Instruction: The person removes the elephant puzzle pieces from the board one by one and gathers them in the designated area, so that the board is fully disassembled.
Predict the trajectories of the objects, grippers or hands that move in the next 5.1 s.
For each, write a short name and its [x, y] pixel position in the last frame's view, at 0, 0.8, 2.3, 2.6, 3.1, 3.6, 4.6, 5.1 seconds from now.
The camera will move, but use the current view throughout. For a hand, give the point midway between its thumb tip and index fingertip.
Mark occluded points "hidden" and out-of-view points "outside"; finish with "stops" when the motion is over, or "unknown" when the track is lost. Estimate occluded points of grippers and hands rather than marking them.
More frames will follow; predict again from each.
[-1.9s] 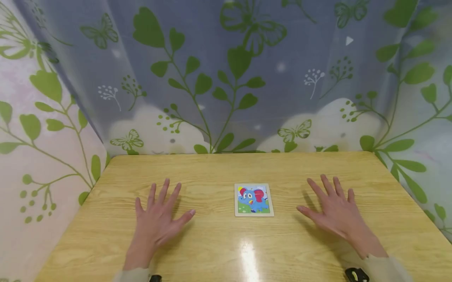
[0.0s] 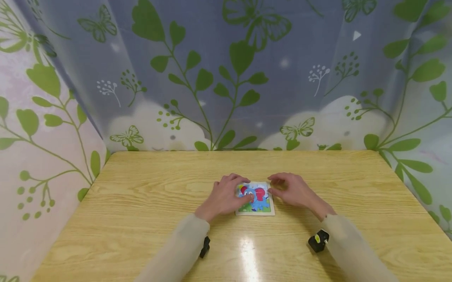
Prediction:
white and red puzzle corner piece: [263, 190] [263, 190] [263, 189] [263, 188] [268, 186] [283, 185] [308, 183] [305, 183]
right hand: [267, 183] [264, 186] [266, 184] [266, 183] [271, 181] [283, 180] [308, 178] [303, 178]

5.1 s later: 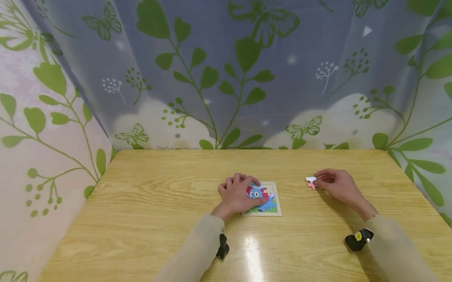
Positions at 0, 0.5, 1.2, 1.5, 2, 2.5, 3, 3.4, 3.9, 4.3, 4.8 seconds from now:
red, blue and white puzzle edge piece: [270, 197] [270, 197] [270, 197] [270, 197] [270, 197] [270, 197] [270, 197] [270, 196] [272, 194] [281, 192] [296, 191]
right hand: [309, 178] [308, 178] [292, 185] [284, 189] [273, 194] [272, 196] [271, 195] [272, 194] [275, 191] [283, 187] [297, 186]

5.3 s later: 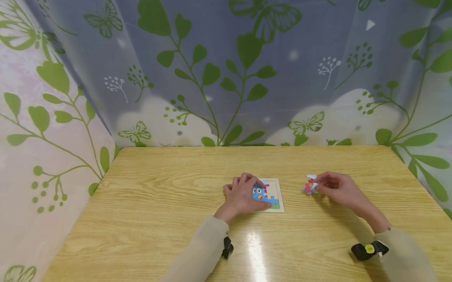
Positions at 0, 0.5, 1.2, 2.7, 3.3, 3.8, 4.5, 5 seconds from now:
red, blue and white puzzle edge piece: [310, 188] [323, 187] [330, 179] stops
right hand: [311, 183] [323, 182] [330, 174] [320, 176] [307, 183] [295, 189] [280, 194] [273, 198]

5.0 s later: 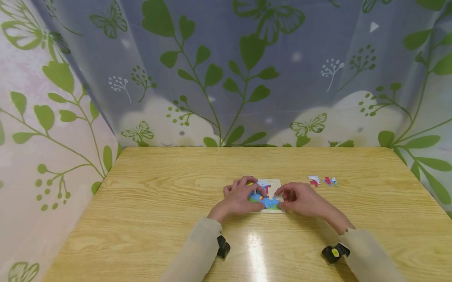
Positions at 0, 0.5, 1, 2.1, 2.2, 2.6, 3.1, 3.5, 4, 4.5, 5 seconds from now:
blue and green puzzle corner piece: [275, 204] [275, 204] [275, 203] [275, 203] [275, 203] [275, 203] [275, 202] [274, 201] [277, 202] [288, 199] [302, 197]
right hand: [275, 198] [273, 200] [273, 200] [273, 200] [273, 200] [273, 200] [272, 199] [273, 198] [276, 196] [285, 192] [298, 189]

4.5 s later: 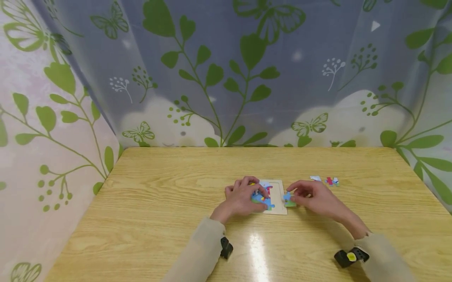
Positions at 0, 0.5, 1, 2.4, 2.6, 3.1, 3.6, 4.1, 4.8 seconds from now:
blue and green puzzle corner piece: [290, 200] [303, 197] [319, 193] [349, 183] stops
right hand: [286, 193] [299, 189] [316, 185] [344, 175] [343, 174] [343, 174] [340, 174] [321, 176] [292, 178]

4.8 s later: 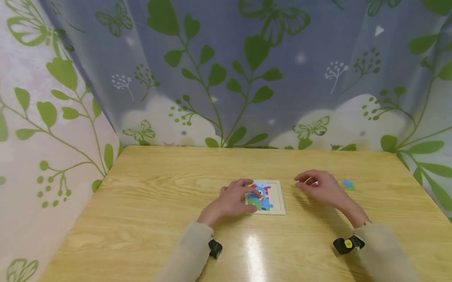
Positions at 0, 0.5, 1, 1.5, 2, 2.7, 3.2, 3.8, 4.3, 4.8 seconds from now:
right hand: [293, 180] [277, 183] [270, 185] [268, 187] [267, 187] [266, 185] stops

